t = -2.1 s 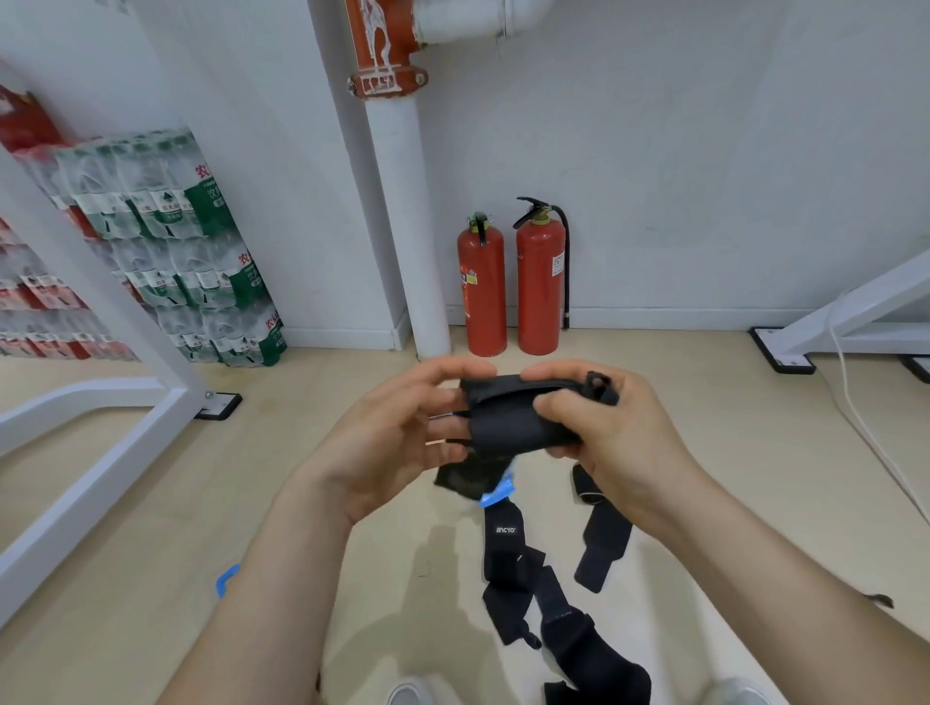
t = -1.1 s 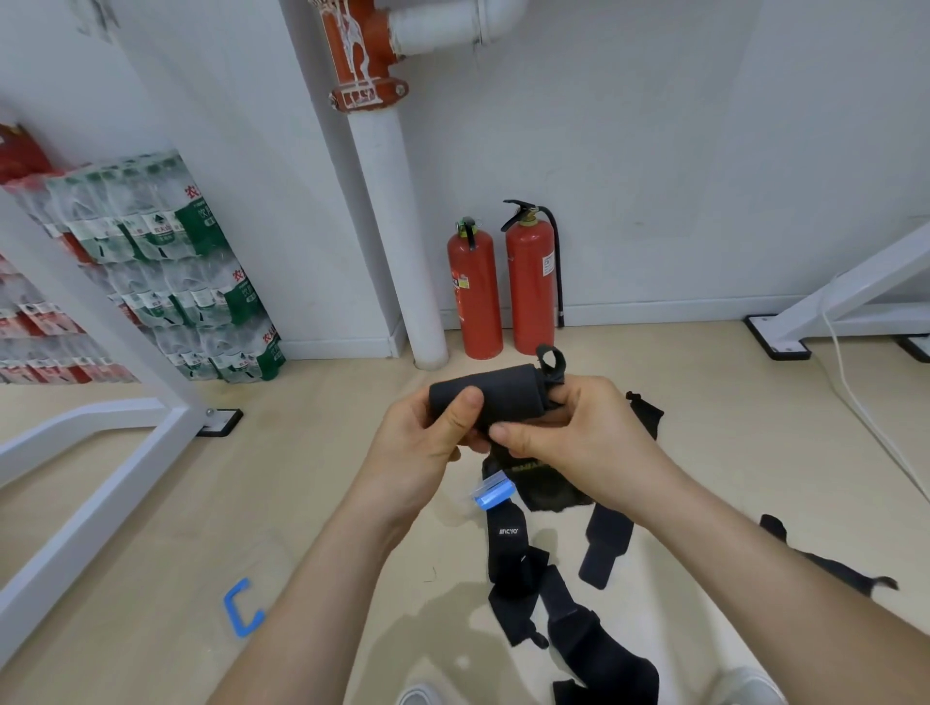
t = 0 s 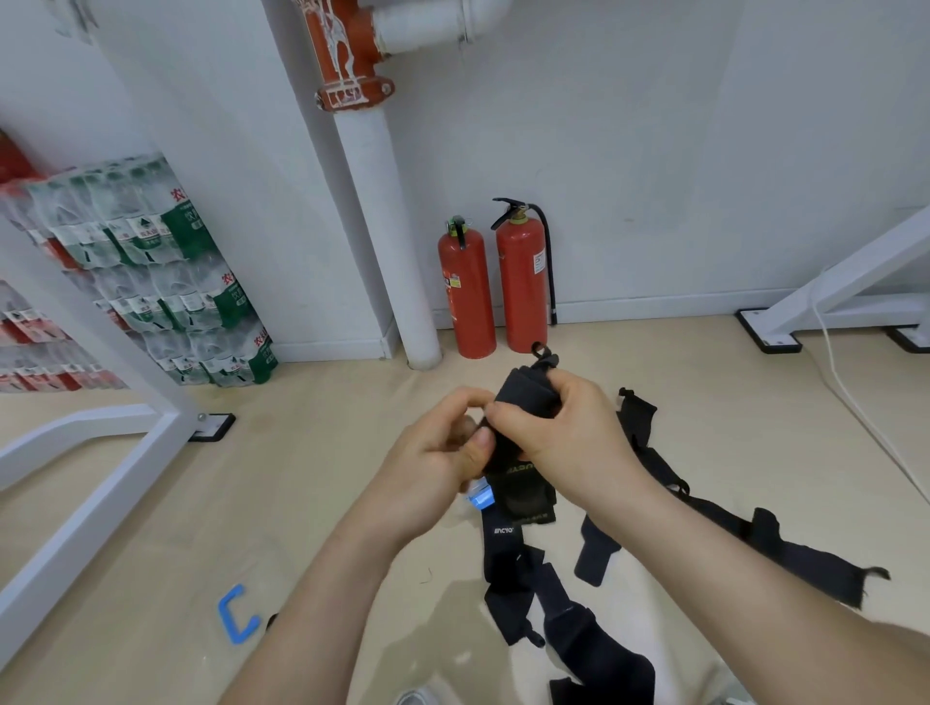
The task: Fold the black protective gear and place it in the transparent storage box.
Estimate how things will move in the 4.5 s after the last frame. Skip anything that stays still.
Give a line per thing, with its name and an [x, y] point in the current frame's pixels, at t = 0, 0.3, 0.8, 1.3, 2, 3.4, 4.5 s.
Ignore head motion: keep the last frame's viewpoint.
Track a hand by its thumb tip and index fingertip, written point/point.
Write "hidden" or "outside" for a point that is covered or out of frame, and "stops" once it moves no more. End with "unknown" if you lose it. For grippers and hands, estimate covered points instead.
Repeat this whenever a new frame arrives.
black wrist wraps with yellow XUEYING lettering: [523, 404] [516, 410] [535, 408] [511, 406] [492, 412] [494, 415] [553, 408]
left hand: [492, 434]/[504, 423] [529, 456]/[528, 463] [517, 406]/[510, 381] [504, 411]/[484, 382] [489, 411]/[493, 360] [500, 408]/[492, 363] [552, 477]/[578, 398]
right hand: [484, 407]/[505, 403] [503, 428]/[506, 368] [525, 420]/[521, 372] [518, 388]/[507, 361] [501, 380]/[483, 371] [507, 357]/[484, 366] [522, 363]/[522, 398]

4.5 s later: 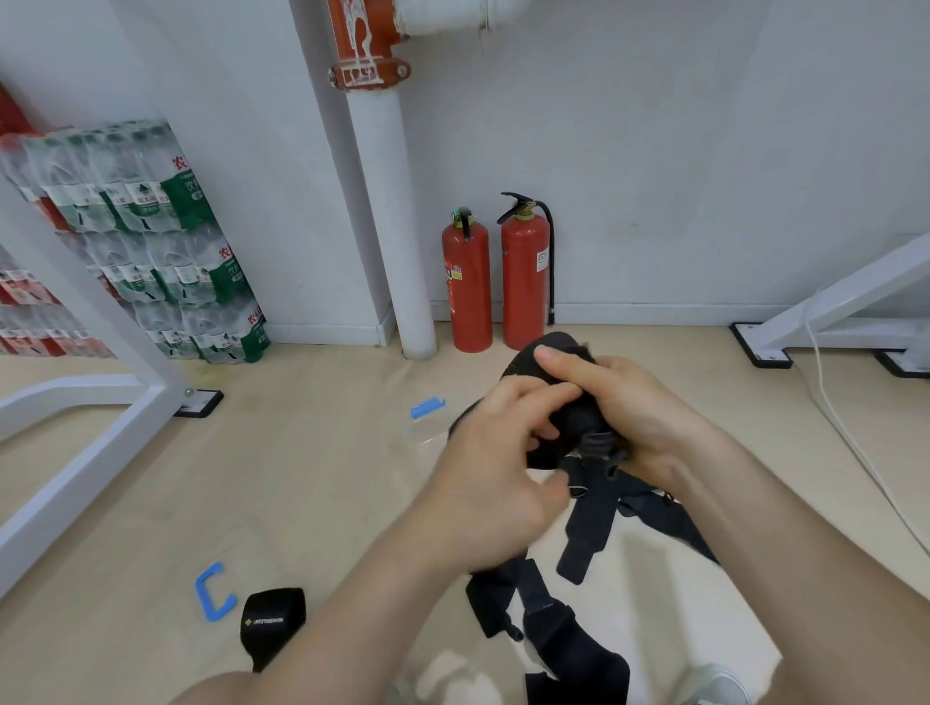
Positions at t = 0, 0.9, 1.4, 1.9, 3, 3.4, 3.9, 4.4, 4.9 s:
black wrist wraps with yellow XUEYING lettering: [559, 400] [563, 458] [517, 492] [546, 500] [558, 463] [550, 485] [615, 406] [574, 429] [560, 431]
left hand: [554, 469]/[586, 391] [526, 494]/[534, 482] [505, 461]/[516, 459] [532, 573]/[536, 567] [540, 533]/[542, 552] [498, 594]/[501, 594] [433, 430]/[453, 432] [533, 384]/[543, 393] [541, 417]/[527, 437]
right hand: [531, 353]/[528, 388] [532, 426]/[533, 404] [503, 515]/[501, 476] [510, 471]/[522, 444] [545, 406]/[555, 415] [521, 399]/[537, 428] [599, 346]/[599, 372] [567, 368]/[562, 395] [560, 365]/[554, 394]

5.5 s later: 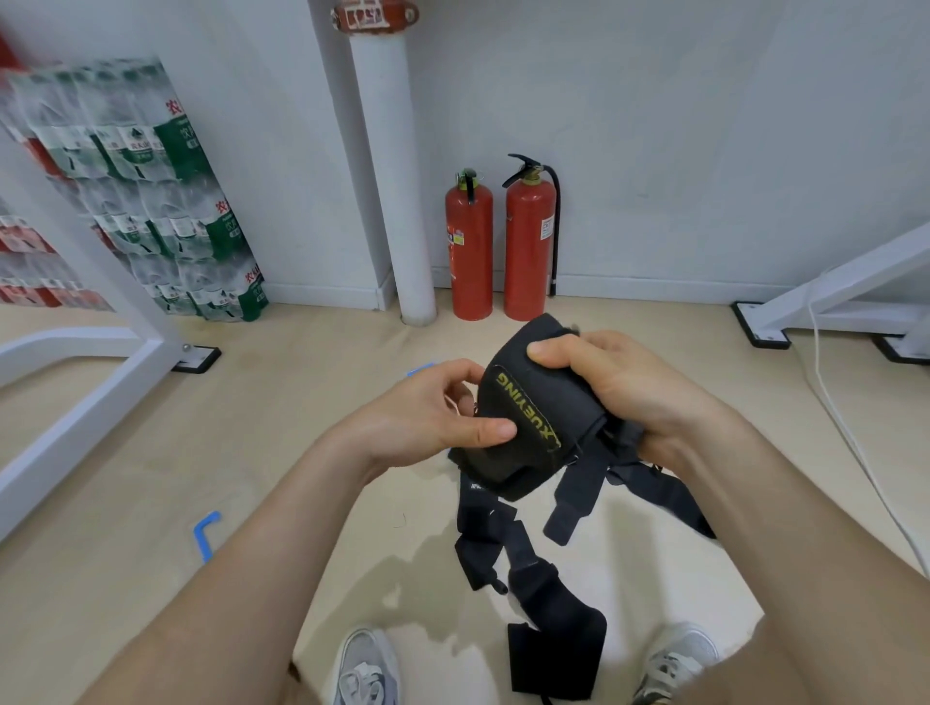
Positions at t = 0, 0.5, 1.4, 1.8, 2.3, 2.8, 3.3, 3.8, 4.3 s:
black wrist wraps with yellow XUEYING lettering: [535, 407] [519, 415] [489, 351] [490, 343] [520, 334] [519, 412] [495, 359] [485, 353] [515, 346]
left hand: [520, 419]/[501, 396] [518, 425]/[529, 347] [505, 350]/[463, 317] [510, 323]/[463, 330] [511, 314]/[480, 323] [527, 491]/[554, 338] [519, 393]/[526, 327] [546, 359]/[507, 317] [510, 340]/[438, 249]
right hand: [527, 352]/[520, 373] [513, 352]/[497, 370] [536, 315]/[523, 339] [517, 323]/[526, 358] [536, 310]/[525, 318] [516, 376]/[499, 379] [507, 319]/[535, 319] [514, 321]/[491, 357] [529, 344]/[514, 323]

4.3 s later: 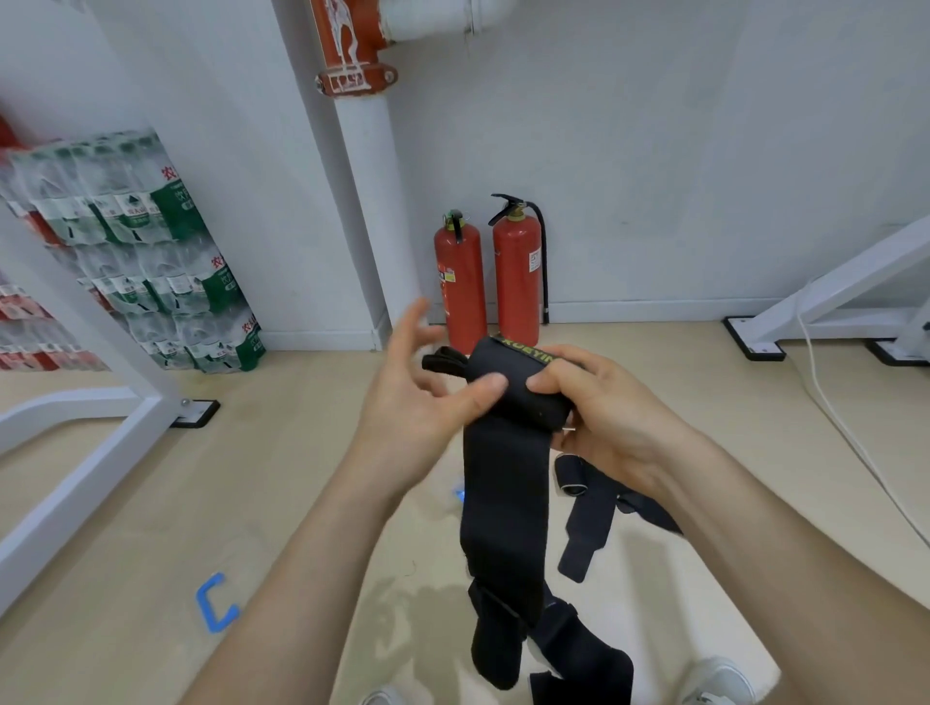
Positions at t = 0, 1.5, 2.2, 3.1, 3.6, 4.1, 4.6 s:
black wrist wraps with yellow XUEYING lettering: [511, 390] [524, 408] [487, 404] [517, 394] [484, 420] [510, 411] [534, 409]
left hand: [506, 385]/[430, 300] [505, 435]/[518, 426] [463, 348]/[478, 366] [502, 384]/[506, 376] [475, 359]/[479, 396] [478, 388]/[491, 377] [512, 442]/[529, 430]
right hand: [525, 387]/[509, 366] [516, 394]/[499, 359] [471, 445]/[468, 417] [516, 424]/[509, 366] [501, 469]/[477, 405] [527, 365]/[485, 382] [523, 390]/[521, 364]

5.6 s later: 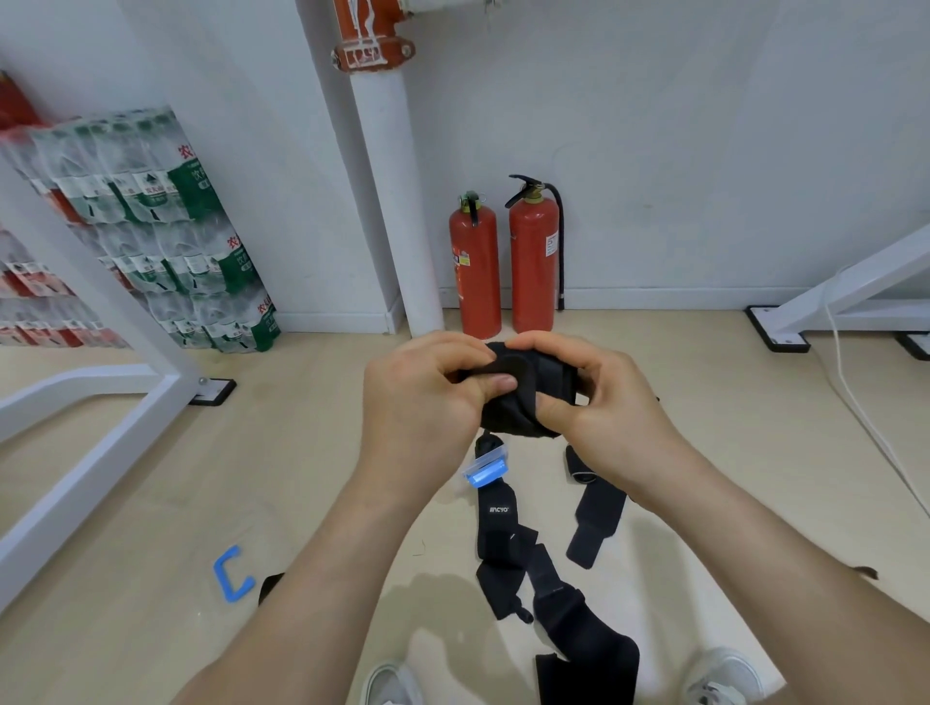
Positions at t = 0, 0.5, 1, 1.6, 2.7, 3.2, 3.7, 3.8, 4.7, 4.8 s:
black wrist wraps with yellow XUEYING lettering: [523, 390] [520, 395] [530, 421] [569, 408] [525, 478] [555, 414] stops
long black wrist wrap with grey lettering: [600, 506] [600, 506] [600, 506] [600, 506] [600, 506] [600, 506] [667, 427] [687, 421] outside outside
black wrist wrap with white ENCYO logo: [863, 571] [863, 571] [863, 571] [863, 571] [863, 571] [707, 475] [701, 479] [713, 469] hidden hidden
left hand: [500, 379]/[495, 362] [506, 383]/[487, 355] [538, 430]/[538, 445] [610, 387]/[612, 421] [550, 487]/[530, 464] [612, 552]/[603, 502] [627, 512]/[614, 525] [634, 488]/[617, 511] [548, 480]/[551, 490] [548, 517]/[540, 540]
right hand: [526, 398]/[507, 346] [503, 396]/[503, 360] [522, 448]/[501, 398] [592, 399]/[570, 366] [665, 537]/[660, 505] [703, 546]/[723, 502] [709, 526]/[705, 529] [721, 515]/[712, 519] [651, 637]/[631, 641] [654, 618]/[629, 605]

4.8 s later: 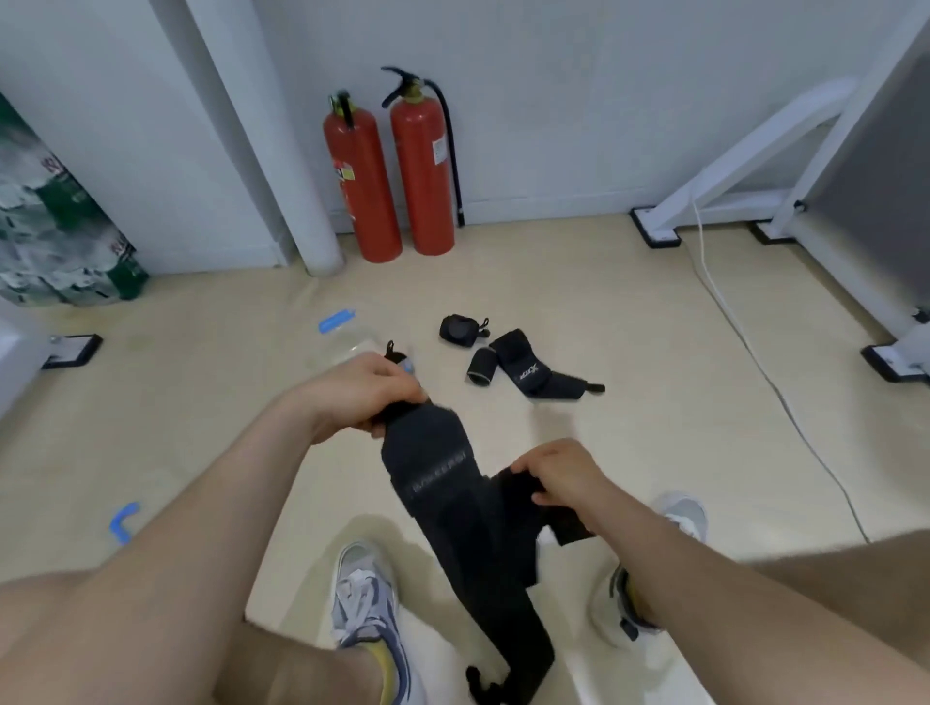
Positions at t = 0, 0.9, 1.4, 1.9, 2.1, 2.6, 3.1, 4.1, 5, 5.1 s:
long black wrist wrap with grey lettering: [468, 538] [483, 485] stops
black wrist wrap with white ENCYO logo: [526, 509] [552, 479] [549, 475] [568, 484] [550, 459] [467, 300] [471, 323] [500, 294] [407, 253] [416, 249]
black wrist wrap with white ENCYO logo: hidden [412, 446] [431, 475] [443, 434] [461, 466] [425, 394] [394, 369] [300, 291] [350, 335] [357, 342]
left hand: [421, 398]/[408, 415] [415, 482]/[406, 474] [420, 470]/[422, 455] [431, 419]/[432, 413] [447, 436]/[453, 430] [421, 337]/[446, 318] [397, 310]/[397, 193] [273, 243]/[232, 126] [329, 238]/[324, 214] [338, 252]/[325, 202]
right hand: [530, 474]/[511, 468] [544, 458]/[552, 452] [529, 442]/[542, 428] [563, 485]/[579, 448] [533, 475]/[539, 469] [493, 364]/[456, 336] [476, 289]/[457, 274] [539, 258]/[504, 219] [436, 267]/[430, 187] [442, 264]/[424, 185]

